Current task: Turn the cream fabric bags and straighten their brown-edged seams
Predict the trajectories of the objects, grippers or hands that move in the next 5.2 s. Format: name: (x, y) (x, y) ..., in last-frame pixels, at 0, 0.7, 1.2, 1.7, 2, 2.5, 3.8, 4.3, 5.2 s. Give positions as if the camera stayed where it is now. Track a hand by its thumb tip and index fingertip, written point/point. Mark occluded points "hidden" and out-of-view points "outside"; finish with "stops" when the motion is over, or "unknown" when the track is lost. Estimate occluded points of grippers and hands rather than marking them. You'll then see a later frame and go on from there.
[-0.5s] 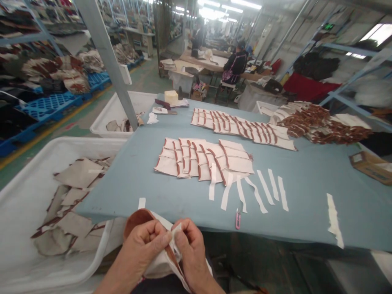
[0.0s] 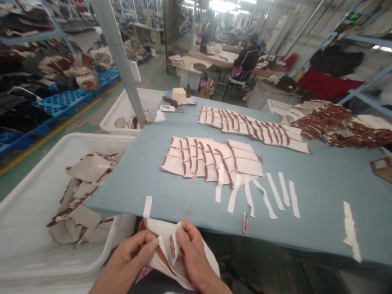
cream fabric bag with brown lining: (168, 252) (172, 215) (167, 220) (171, 221) (170, 219) (163, 208) (159, 224) (151, 216) (152, 220)
white fabric strip: (175, 243) (186, 218) (182, 211) (188, 209) (189, 207) (188, 207) (176, 229) (167, 239) (159, 252)
left hand: (161, 238)/(154, 260) (178, 192)/(174, 214) (180, 194)/(169, 215) (179, 194)/(169, 215) (177, 196)/(174, 209) (171, 210)/(174, 218) (174, 194)/(166, 207) (164, 199)/(154, 216) (152, 198)/(153, 227)
right hand: (178, 228)/(178, 242) (187, 213)/(194, 227) (184, 202)/(192, 215) (185, 199)/(192, 215) (183, 197)/(190, 212) (179, 203)/(188, 214) (161, 234)/(176, 236) (203, 224)/(201, 213) (151, 230)/(181, 218)

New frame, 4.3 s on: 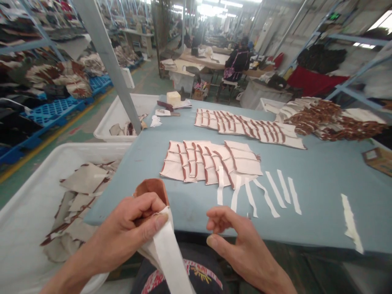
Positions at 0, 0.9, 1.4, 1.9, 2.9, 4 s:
cream fabric bag with brown lining: (153, 233) (154, 237) (154, 231) (156, 239) (172, 226) (182, 244)
white fabric strip: (171, 257) (165, 272) (166, 275) (166, 273) (176, 266) (190, 269)
left hand: (166, 213)/(156, 232) (153, 213)/(156, 244) (152, 236)/(160, 241) (153, 243)/(167, 243) (171, 221)/(155, 250) (191, 271)/(157, 288)
right hand: (207, 235)/(205, 222) (154, 248)/(185, 231) (165, 235)/(176, 239) (157, 228)/(179, 239) (184, 222)/(190, 242) (204, 211)/(190, 226)

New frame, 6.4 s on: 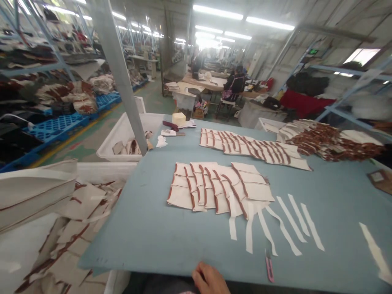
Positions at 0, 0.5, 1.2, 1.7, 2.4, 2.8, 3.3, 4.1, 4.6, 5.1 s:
cream fabric bag with brown lining: (179, 186) (181, 187) (167, 226) (213, 273) outside outside outside outside outside outside
right hand: (194, 272)/(196, 284) (216, 262)/(216, 270) (186, 247)/(187, 222) (229, 281)/(227, 289) outside outside outside outside outside outside

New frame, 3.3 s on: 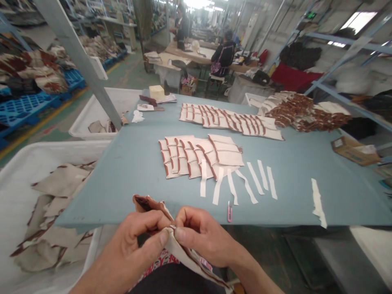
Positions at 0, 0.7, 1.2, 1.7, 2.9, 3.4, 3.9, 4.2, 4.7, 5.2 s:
cream fabric bag with brown lining: (181, 245) (183, 250) (184, 252) (175, 232) hidden hidden hidden (172, 203) (170, 222) (167, 229)
white fabric strip: (203, 178) (203, 178) (203, 178) (203, 178) (203, 177) (201, 182) (199, 173) (193, 187) (177, 203) (179, 197)
left hand: (170, 230)/(165, 251) (176, 230)/(172, 251) (173, 231)/(171, 249) (177, 213)/(175, 230) unknown
right hand: (166, 238)/(181, 236) (182, 234)/(188, 243) (178, 229)/(188, 240) (177, 221)/(178, 229) (205, 170)/(205, 171) (199, 168)/(202, 167) (194, 161)/(194, 169) (187, 173)/(189, 184) (174, 195)/(185, 201) (179, 192)/(190, 203)

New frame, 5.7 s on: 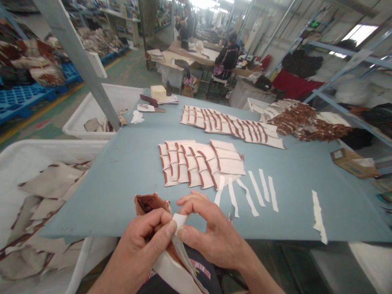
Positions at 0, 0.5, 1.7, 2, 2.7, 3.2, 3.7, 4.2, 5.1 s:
cream fabric bag with brown lining: (170, 260) (165, 248) (165, 237) (165, 235) (153, 225) (152, 229) (150, 220) (152, 214) (172, 237)
white fabric strip: (181, 225) (175, 216) (229, 219) (209, 229) (180, 215) (178, 216) (178, 213) (177, 213) (173, 224)
left hand: (176, 222)/(166, 249) (162, 209)/(156, 232) unknown
right hand: (178, 224)/(185, 228) (171, 205)/(179, 219) (223, 199)/(203, 221) (207, 209)/(203, 224) (168, 210)/(172, 224) (168, 210)/(172, 223) (170, 203)/(171, 214) (168, 206)/(171, 215) (174, 204)/(177, 218)

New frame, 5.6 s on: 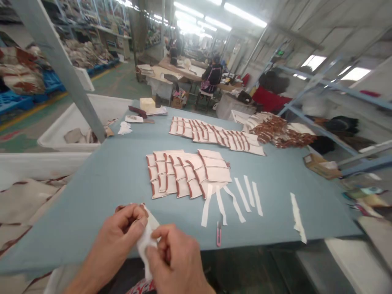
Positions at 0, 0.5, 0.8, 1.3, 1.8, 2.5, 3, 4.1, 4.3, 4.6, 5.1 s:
cream fabric bag with brown lining: (147, 233) (146, 243) (147, 250) (140, 242) (152, 238) (140, 256) (140, 271) (142, 237) (159, 250) (154, 263) (149, 265)
white fabric strip: (146, 245) (141, 257) (140, 273) (132, 271) (139, 264) (140, 283) outside hidden hidden hidden hidden
left hand: (147, 217)/(136, 235) (150, 216)/(141, 233) (149, 231)/(132, 255) (131, 231)/(123, 248) (126, 240)/(148, 235) (128, 252)/(123, 269) (144, 255)/(127, 293) unknown
right hand: (153, 248)/(152, 240) (194, 257)/(185, 231) (126, 252)/(140, 228) (127, 245)/(149, 237) (143, 220)/(154, 233) (155, 242)/(152, 259) (146, 259)/(156, 273) (167, 228)/(171, 239) (160, 240)/(170, 246) (166, 216)/(174, 223) (163, 230)/(171, 228)

